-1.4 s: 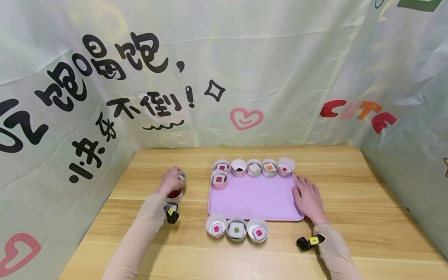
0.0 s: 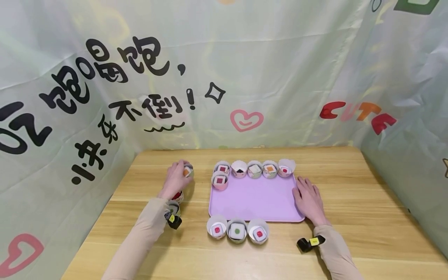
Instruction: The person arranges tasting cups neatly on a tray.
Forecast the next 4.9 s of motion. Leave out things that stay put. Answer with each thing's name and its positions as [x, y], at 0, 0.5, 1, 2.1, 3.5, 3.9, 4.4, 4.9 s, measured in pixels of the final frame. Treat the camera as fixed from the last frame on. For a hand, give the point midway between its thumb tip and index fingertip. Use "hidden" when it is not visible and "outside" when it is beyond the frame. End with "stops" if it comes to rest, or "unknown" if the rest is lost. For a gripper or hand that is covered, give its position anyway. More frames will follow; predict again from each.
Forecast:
paper cup with orange-centered sushi: [186, 170] [192, 169] [201, 169] [218, 176] [227, 181] [227, 182] [230, 183] [234, 184]
left hand: [193, 171] [201, 170] [210, 170] [227, 177] [236, 183] [236, 184] [240, 184] [243, 184]

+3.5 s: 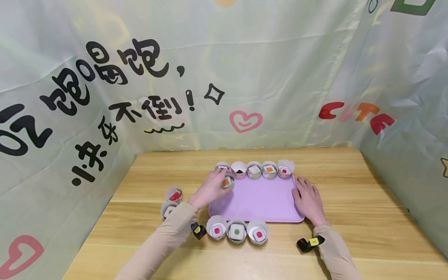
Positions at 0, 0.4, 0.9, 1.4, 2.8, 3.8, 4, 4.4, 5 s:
paper cup with orange-centered sushi: [226, 182] [227, 183] [230, 183] [233, 184] stops
left hand: [235, 183] [236, 184] [239, 184] [243, 184] [242, 179] [243, 199] [241, 212] [236, 230] [230, 232]

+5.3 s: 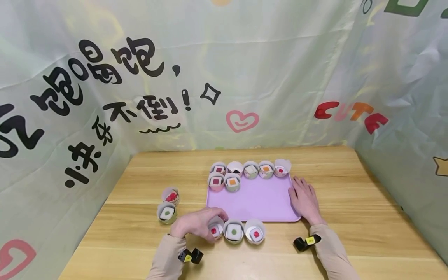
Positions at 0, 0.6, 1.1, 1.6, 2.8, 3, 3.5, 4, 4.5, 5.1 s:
left hand: [224, 234] [220, 235] [219, 235] [219, 235] [220, 237] [220, 237] [220, 235] [220, 231] [220, 227] [221, 225]

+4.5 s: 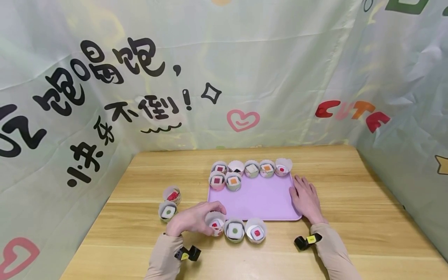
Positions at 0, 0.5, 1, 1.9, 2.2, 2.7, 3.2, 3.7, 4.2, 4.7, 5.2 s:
paper cup with red-centered sushi: [216, 223] [216, 220] [217, 218] [217, 210] [218, 207] [229, 201] [242, 192] [249, 187] [252, 185] [251, 181] [250, 181]
left hand: [221, 226] [222, 224] [224, 220] [224, 212] [227, 209] [238, 201] [252, 192] [259, 186] [261, 182] [259, 178] [258, 179]

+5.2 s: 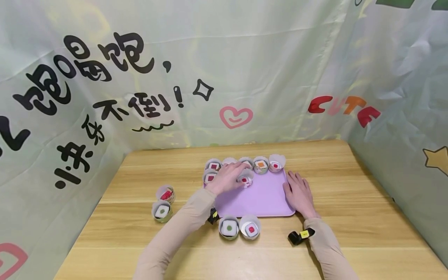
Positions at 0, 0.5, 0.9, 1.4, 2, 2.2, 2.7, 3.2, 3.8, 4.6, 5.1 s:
left hand: [252, 176] [245, 178] [227, 176] [208, 181] [206, 184] stops

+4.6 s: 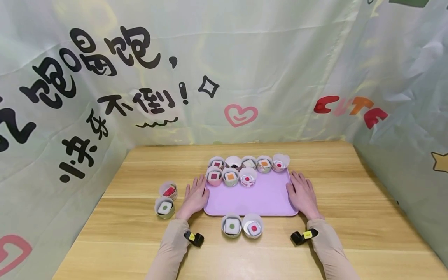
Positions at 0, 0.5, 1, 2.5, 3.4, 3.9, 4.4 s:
right hand: [294, 179] [293, 179] [294, 179] [294, 179] [284, 180] [262, 213] [258, 234]

